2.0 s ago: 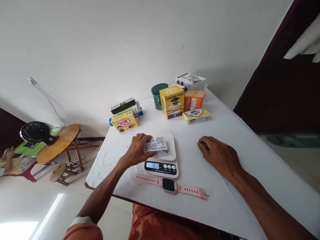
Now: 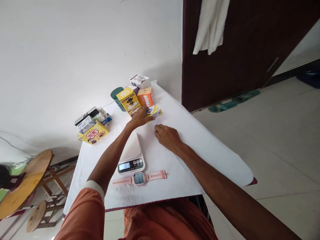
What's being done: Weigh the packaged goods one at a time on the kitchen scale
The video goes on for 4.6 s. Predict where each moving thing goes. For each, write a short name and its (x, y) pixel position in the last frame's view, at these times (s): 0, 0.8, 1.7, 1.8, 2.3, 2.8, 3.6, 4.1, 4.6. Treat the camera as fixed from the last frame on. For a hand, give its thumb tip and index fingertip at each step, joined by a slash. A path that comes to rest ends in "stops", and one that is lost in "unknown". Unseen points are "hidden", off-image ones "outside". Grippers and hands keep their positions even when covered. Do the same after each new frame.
yellow and white soap box: (154, 112) (123, 147) (84, 119) (84, 119) stops
large yellow COME ON box: (129, 101) (129, 101) (129, 101) (129, 101) (129, 101) (132, 104) (115, 136) (118, 135) (86, 151)
left hand: (153, 118)/(149, 111) (125, 156)/(122, 142) (87, 123)/(80, 117) (88, 122)/(78, 113) (131, 105)/(122, 93) (134, 106)/(125, 94) (116, 142)/(109, 118) (118, 146)/(108, 127) (87, 156)/(74, 151)

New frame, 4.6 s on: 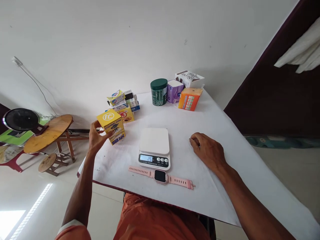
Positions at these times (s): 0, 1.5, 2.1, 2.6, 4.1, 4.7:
orange packet: (190, 99) (187, 107) (155, 135) (153, 135) (130, 122) (130, 122)
green canister: (159, 92) (159, 92) (159, 92) (159, 92) (158, 96) (157, 100)
left hand: (113, 132)/(102, 122) (132, 136)/(134, 138) (133, 137)/(136, 140) (135, 142)/(135, 147) stops
right hand: (192, 140)/(192, 142) (185, 110)/(197, 105) (151, 143)/(161, 131) (148, 140)/(156, 126) (148, 94)/(160, 82) (149, 103)/(157, 85)

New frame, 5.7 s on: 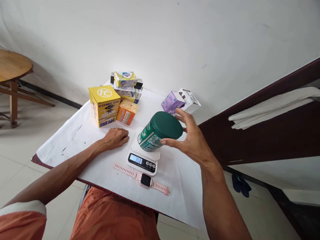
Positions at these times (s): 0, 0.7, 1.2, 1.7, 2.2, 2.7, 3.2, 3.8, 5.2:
green canister: (159, 131) (150, 103) stops
purple tissue pack: (173, 102) (173, 102) (173, 102) (173, 102) (172, 100) (176, 110) (154, 136) (119, 124) (116, 122)
white Super Meal box: (190, 101) (190, 101) (190, 101) (190, 101) (190, 101) (190, 101) (190, 101) (190, 101) (184, 117)
left hand: (126, 137)/(123, 141) (126, 137)/(123, 141) (127, 137)/(123, 141) (127, 136)/(124, 140) (127, 136)/(124, 140) (127, 136)/(124, 140) (125, 139)/(123, 142) (121, 151)/(119, 156) (123, 147)/(121, 150)
right hand: (160, 139)/(174, 106) (145, 102)/(160, 90) (142, 101)/(155, 89) (169, 99)/(181, 94) (169, 99)/(179, 93) (179, 112)/(189, 107) (154, 142)/(160, 122) (119, 130)/(118, 112) (194, 121)/(203, 120)

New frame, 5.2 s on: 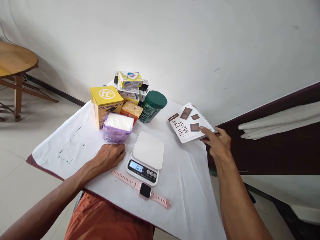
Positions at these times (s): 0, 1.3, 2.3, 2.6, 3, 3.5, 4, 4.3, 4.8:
green canister: (152, 107) (152, 107) (152, 107) (152, 107) (151, 106) (171, 126) (167, 144) stops
white Super Meal box: (191, 124) (166, 147) (100, 144) stops
left hand: (123, 152)/(121, 155) (122, 153)/(121, 157) (105, 169)/(102, 175) (117, 179)/(114, 183) (120, 177)/(122, 172) (120, 176)/(121, 172) (121, 176)/(120, 172) (121, 175)/(120, 173) (121, 176)/(122, 172)
right hand: (202, 130)/(211, 128) (172, 160)/(185, 140) (104, 168)/(116, 139) (149, 122)/(165, 107) (143, 101)/(163, 92) (170, 127)/(187, 106) (168, 159)/(189, 123) (183, 168)/(195, 134) (153, 156)/(168, 138)

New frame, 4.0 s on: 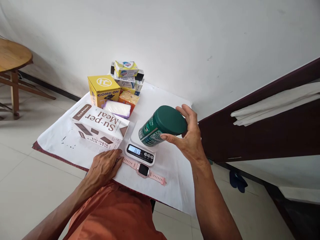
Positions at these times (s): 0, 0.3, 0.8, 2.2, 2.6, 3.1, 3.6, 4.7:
green canister: (162, 126) (162, 126) (162, 126) hidden (181, 93) stops
white Super Meal box: (100, 127) (100, 127) (100, 127) (100, 127) (100, 127) (99, 128) (178, 127) (176, 116)
left hand: (121, 157)/(121, 155) (121, 157)/(120, 155) (122, 157)/(122, 154) (124, 159)/(124, 154) (120, 158)/(120, 161) (119, 162)/(119, 167) (120, 160)/(119, 165) (120, 159)/(120, 163)
right hand: (162, 135)/(181, 104) (175, 142)/(187, 116) (150, 138)/(164, 122) unknown

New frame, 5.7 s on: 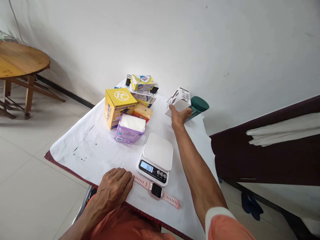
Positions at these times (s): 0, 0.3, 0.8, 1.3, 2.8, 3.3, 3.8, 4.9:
orange packet: (142, 113) (142, 113) (142, 113) (142, 113) (142, 113) (142, 113) (141, 117) (174, 151)
purple tissue pack: (130, 129) (129, 130) (141, 127) (175, 154) (205, 117) (205, 120) stops
left hand: (132, 176)/(131, 182) (132, 178)/(131, 183) (132, 177)/(131, 181) (133, 177)/(130, 180) (134, 175)/(135, 175) (133, 176)/(132, 179) stops
right hand: (168, 104)/(182, 105) (127, 136)/(135, 114) (140, 136)/(151, 119) (172, 161)/(184, 142) (195, 118)/(207, 119) (190, 119)/(200, 119) (139, 122)/(148, 112) (173, 161)/(181, 145)

